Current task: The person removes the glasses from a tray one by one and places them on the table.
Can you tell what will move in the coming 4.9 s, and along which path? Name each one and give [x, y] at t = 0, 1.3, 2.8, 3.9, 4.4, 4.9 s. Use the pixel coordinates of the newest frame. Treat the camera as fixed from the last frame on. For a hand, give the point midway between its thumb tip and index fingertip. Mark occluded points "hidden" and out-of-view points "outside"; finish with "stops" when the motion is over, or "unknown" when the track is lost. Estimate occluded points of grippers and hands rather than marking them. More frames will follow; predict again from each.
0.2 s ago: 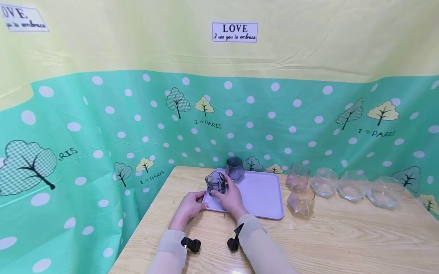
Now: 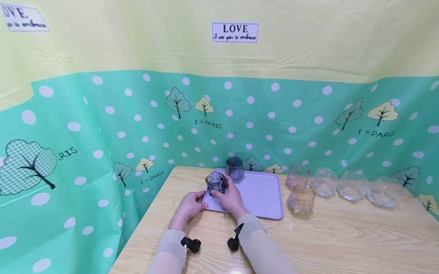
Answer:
dark wavy-sided glass: [216, 183] [216, 186] [221, 187] [269, 197] [312, 204] [342, 201]
right hand: [216, 183] [215, 185] [218, 186] [267, 196] [312, 201] [338, 198]

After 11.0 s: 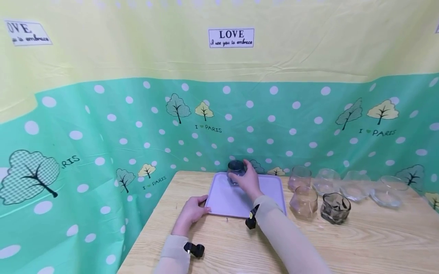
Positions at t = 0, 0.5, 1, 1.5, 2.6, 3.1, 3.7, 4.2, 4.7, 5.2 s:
smoky gray faceted glass: [236, 172] [236, 173] [236, 175] [237, 177] [238, 179] [238, 179] [237, 183] [250, 185] [271, 192] [305, 198]
right hand: [235, 167] [235, 167] [235, 171] [235, 173] [236, 177] [237, 177] [235, 179] [250, 181] [271, 189] [309, 193]

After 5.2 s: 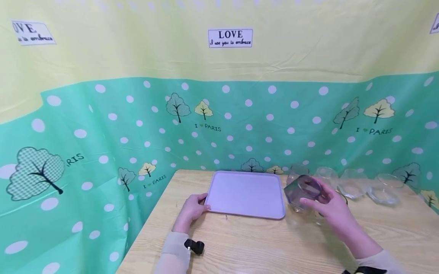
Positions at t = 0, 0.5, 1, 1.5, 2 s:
smoky gray faceted glass: [303, 193] [339, 192] [370, 195] [370, 207] [368, 208]
right hand: [306, 188] [345, 188] [373, 191] [378, 203] [375, 205]

